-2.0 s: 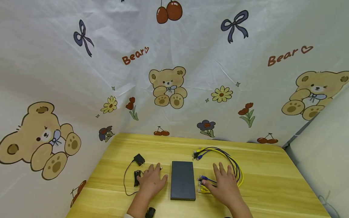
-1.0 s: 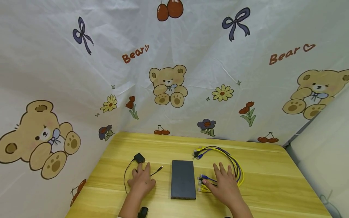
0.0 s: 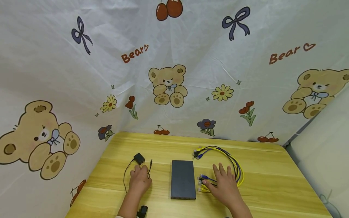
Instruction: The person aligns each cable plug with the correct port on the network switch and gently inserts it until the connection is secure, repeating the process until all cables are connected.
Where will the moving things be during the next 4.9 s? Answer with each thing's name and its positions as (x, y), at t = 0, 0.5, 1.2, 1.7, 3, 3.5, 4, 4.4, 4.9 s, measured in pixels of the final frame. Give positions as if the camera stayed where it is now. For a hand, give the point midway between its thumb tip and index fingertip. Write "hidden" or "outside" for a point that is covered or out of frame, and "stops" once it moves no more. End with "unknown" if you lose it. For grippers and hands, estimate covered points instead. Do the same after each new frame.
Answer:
left hand: (151, 176) (149, 176) (146, 169) (147, 167) (159, 168) (163, 167) (169, 169) (170, 173) (174, 174)
right hand: (211, 174) (210, 175) (209, 175) (207, 175) (174, 174) (167, 173) (165, 177) (166, 179) (170, 174)

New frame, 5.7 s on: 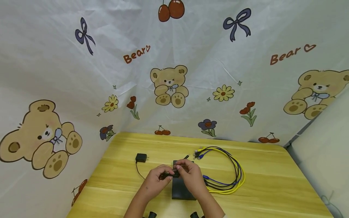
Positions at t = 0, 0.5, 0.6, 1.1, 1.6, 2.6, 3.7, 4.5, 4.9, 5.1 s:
left hand: (176, 176) (174, 171) (175, 170) (175, 172) (175, 175) (166, 188) (160, 184) (174, 171) (171, 172) (168, 170)
right hand: (177, 166) (176, 168) (175, 169) (180, 167) (184, 160) (182, 165) (171, 172) (169, 172) (171, 172) (175, 171)

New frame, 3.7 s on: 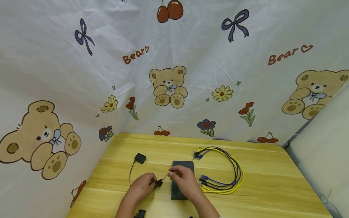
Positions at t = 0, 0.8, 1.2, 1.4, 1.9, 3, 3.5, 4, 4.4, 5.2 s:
left hand: (159, 184) (174, 171) (170, 173) (167, 171) (167, 172) (168, 173) (173, 174) (177, 177) (176, 182) (177, 186)
right hand: (170, 173) (169, 172) (171, 173) (174, 171) (175, 180) (180, 175) (184, 173) (184, 171) stops

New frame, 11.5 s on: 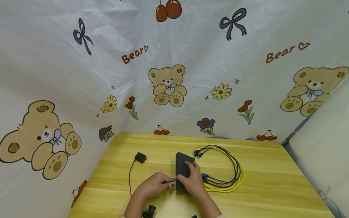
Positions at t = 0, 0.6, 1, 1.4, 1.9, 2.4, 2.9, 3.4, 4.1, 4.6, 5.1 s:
left hand: (176, 185) (177, 183) (177, 181) (177, 182) (178, 182) (176, 183) (175, 185) (173, 188) (174, 189) (194, 169) (200, 175)
right hand: (183, 169) (184, 169) (184, 168) (184, 169) (184, 169) (182, 170) (181, 172) (181, 174) (203, 173) (211, 179) (211, 180)

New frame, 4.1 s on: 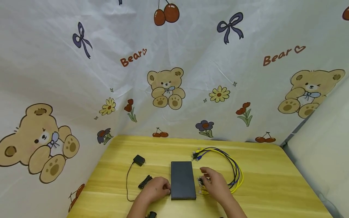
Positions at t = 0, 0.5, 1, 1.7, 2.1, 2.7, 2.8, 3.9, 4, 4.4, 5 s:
left hand: (172, 192) (193, 172) (199, 177) (198, 174) (198, 173) (200, 175) stops
right hand: (201, 175) (210, 182) (210, 182) (206, 179) (206, 176) (204, 173) (204, 172) (204, 173) (204, 173) (203, 175) (203, 176)

